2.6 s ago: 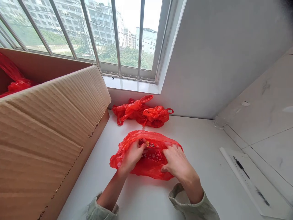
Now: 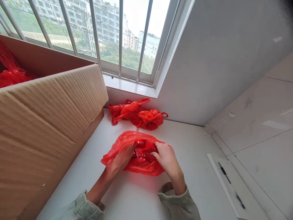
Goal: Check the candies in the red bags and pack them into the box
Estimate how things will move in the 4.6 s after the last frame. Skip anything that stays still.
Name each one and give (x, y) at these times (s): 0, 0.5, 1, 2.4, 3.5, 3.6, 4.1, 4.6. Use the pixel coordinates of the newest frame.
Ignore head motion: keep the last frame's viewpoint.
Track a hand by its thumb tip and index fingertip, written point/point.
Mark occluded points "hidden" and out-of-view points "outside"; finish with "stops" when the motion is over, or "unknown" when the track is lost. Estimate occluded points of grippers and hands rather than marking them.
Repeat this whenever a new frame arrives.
red plastic bag of candies: (138, 155) (139, 161) (133, 157) (132, 159) stops
red and gold wrapped candy: hidden hidden (137, 142) (147, 147) (149, 144) (150, 144) (150, 144) (150, 149)
right hand: (155, 153)/(153, 153) (155, 155)/(155, 158) (152, 152)/(144, 147) (150, 142)/(150, 145) (152, 139)/(152, 141) (153, 138)/(153, 140) (153, 144)/(152, 141) (153, 144)/(153, 142)

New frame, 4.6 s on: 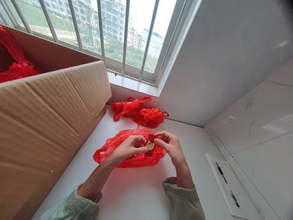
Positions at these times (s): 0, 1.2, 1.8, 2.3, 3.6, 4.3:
red plastic bag of candies: (134, 152) (134, 152) (134, 152) (134, 152) (134, 152) (140, 152)
left hand: (152, 149)/(148, 151) (150, 138)/(146, 140) (150, 144)/(148, 145) (150, 139)/(150, 141) (142, 146)/(143, 152) (144, 156)/(143, 159)
right hand: (154, 139)/(153, 138) (156, 135)/(156, 145) (157, 136)/(157, 145) (152, 140)/(151, 141) (150, 153)/(145, 153) (161, 157)/(154, 160)

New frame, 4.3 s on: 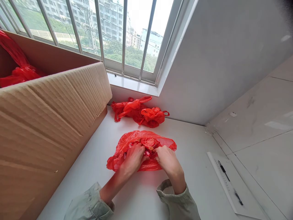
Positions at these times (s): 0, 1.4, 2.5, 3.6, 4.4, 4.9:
red polka-dot wrapped candy: (147, 154) (154, 143) (152, 143) (154, 144) (153, 146) (153, 147)
left hand: (146, 155)/(145, 158) (153, 144)/(148, 151) (155, 148)/(154, 147) (153, 137)/(151, 144) (155, 144)/(151, 145) (155, 151)/(154, 149)
right hand: (162, 156)/(156, 159) (158, 145)/(158, 153) (156, 144)/(155, 146) (154, 146)/(152, 145) (156, 143)/(157, 147) (155, 146)/(155, 150)

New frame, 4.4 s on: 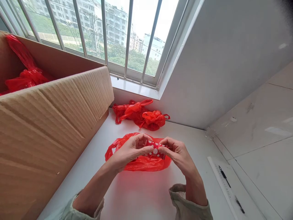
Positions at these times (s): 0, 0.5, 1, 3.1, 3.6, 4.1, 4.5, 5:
red plastic bag of candies: (141, 156) (141, 156) (141, 156) (148, 155) (146, 153) (159, 192) (169, 215) (155, 194)
red polka-dot wrapped candy: (155, 150) (155, 150) (155, 152) (146, 158) (146, 158) hidden hidden hidden
left hand: (157, 148)/(152, 148) (156, 155)/(155, 152) (157, 155)/(152, 155) (133, 139)/(125, 146) (135, 140)/(130, 140) (106, 124)/(104, 123) (118, 211)/(130, 137) (138, 160)/(141, 130)
right hand: (157, 147)/(158, 150) (156, 150)/(157, 153) (158, 148)/(159, 151) (174, 152)/(177, 147) (175, 157)/(168, 142) (218, 163)/(213, 143) (245, 177)/(254, 162) (218, 158)/(221, 145)

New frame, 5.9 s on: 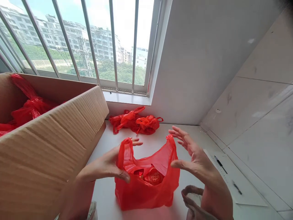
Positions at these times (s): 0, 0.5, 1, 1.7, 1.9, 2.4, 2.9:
red plastic bag of candies: (146, 185) (153, 175) (155, 187) (146, 190) (151, 180) (148, 176) (153, 169)
left hand: (132, 180)/(141, 148) (151, 152)/(145, 144) (156, 167)/(160, 180) (156, 181)/(160, 184) (146, 159)/(150, 168) (147, 154)/(153, 156) (134, 150)/(123, 165)
right hand: (170, 160)/(171, 130) (194, 139)/(194, 136) (163, 168)/(155, 157) (163, 157)/(151, 151) (158, 144)/(144, 149) (158, 151)/(156, 152) (171, 141)/(171, 142)

